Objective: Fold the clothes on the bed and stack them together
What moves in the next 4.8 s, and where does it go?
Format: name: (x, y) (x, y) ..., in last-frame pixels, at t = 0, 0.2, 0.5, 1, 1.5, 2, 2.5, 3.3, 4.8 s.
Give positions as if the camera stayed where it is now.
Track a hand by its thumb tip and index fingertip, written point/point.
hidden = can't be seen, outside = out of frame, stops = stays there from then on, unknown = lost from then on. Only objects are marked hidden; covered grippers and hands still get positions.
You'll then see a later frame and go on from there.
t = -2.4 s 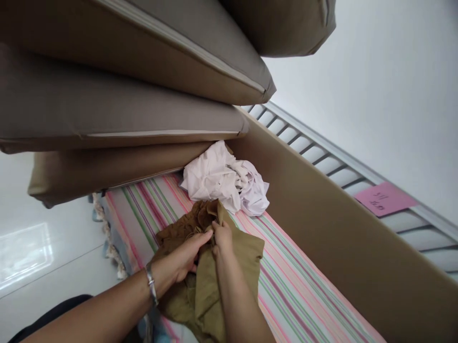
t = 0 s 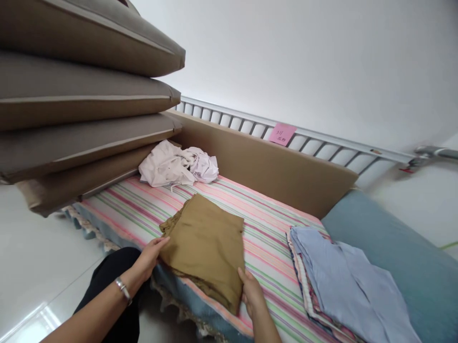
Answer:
olive-brown drawstring trousers: (205, 248) (206, 250) (207, 249) (206, 243) (206, 244) (202, 244) (202, 244) (199, 237) (213, 254)
left hand: (170, 238)/(169, 240) (175, 248)/(172, 244) (178, 242)/(178, 238) (189, 232)/(191, 224) (178, 222)/(174, 222) (181, 217)/(181, 221) (180, 216)/(181, 220) (181, 212)/(181, 214) (201, 238)/(206, 229)
right hand: (237, 266)/(233, 264) (237, 267)/(233, 266) (236, 274)/(240, 268) (206, 246)/(208, 238) (187, 230)/(193, 214) (208, 213)/(207, 224) (207, 216)/(207, 218) (208, 209)/(209, 212) (286, 294)/(284, 289)

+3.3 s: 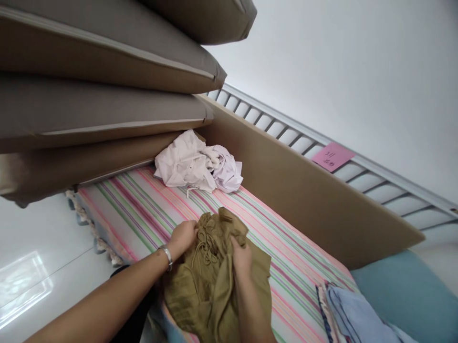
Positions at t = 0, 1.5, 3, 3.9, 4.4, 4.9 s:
olive-brown drawstring trousers: (216, 274) (233, 307) (249, 333) (248, 315) (246, 307) (252, 328)
left hand: (197, 230)/(196, 231) (220, 279)/(227, 265) (239, 264)/(238, 248) (300, 283)/(301, 286) (309, 332)/(308, 316) (273, 331)/(274, 314)
right hand: (233, 236)/(231, 239) outside outside outside/(328, 342) unknown

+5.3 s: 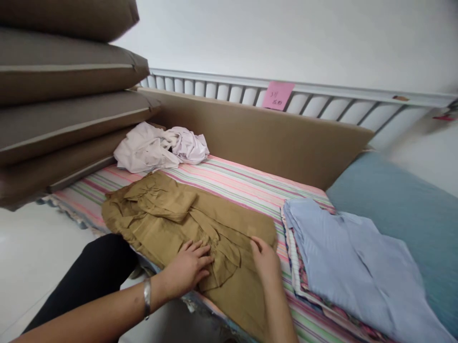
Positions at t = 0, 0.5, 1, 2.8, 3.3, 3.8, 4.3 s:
olive-brown drawstring trousers: (195, 243) (201, 237) (199, 240) (199, 238) (185, 228) (161, 222) (159, 221)
left hand: (209, 273)/(217, 263) (215, 279)/(219, 269) (211, 270)/(214, 273) (230, 310)/(239, 281) (229, 304)/(232, 297) (174, 270)/(180, 261) (167, 251)/(177, 252)
right hand: (253, 242)/(249, 239) (254, 241)/(252, 237) (260, 243)/(257, 238) (259, 241)/(258, 241) (237, 212)/(240, 210) (183, 206)/(188, 202) (191, 259)/(199, 244)

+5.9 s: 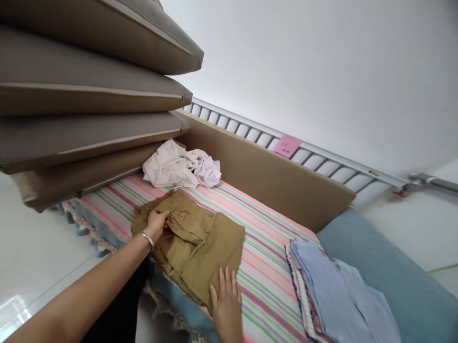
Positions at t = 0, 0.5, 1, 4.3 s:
olive-brown drawstring trousers: (192, 240) (191, 240) (191, 241) (204, 258)
left hand: (170, 210)/(167, 213) (168, 213)/(167, 212) (170, 217)/(165, 204) (230, 328)/(241, 302)

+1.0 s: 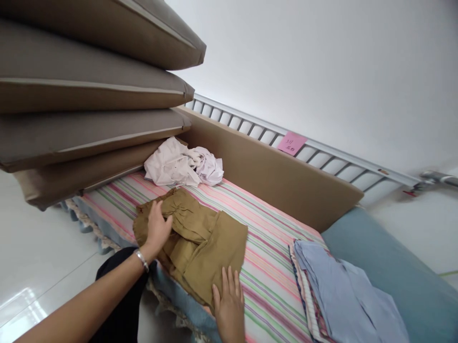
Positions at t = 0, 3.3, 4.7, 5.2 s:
olive-brown drawstring trousers: (193, 240) (207, 257) (224, 276) (193, 252)
left hand: (172, 216)/(167, 202) (234, 329)/(245, 302) (251, 328)/(262, 321) (167, 243)/(173, 248)
right hand: (213, 286)/(223, 268) (255, 307)/(245, 302) unknown

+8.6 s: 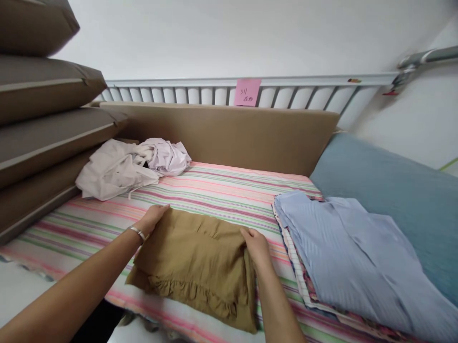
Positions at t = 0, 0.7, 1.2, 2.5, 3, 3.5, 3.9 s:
olive-brown drawstring trousers: (197, 262) (202, 259) (202, 258) (208, 244) (208, 244) (208, 244) (209, 248)
right hand: (242, 228)/(243, 238) (237, 244)/(239, 233) (227, 276)/(227, 268) unknown

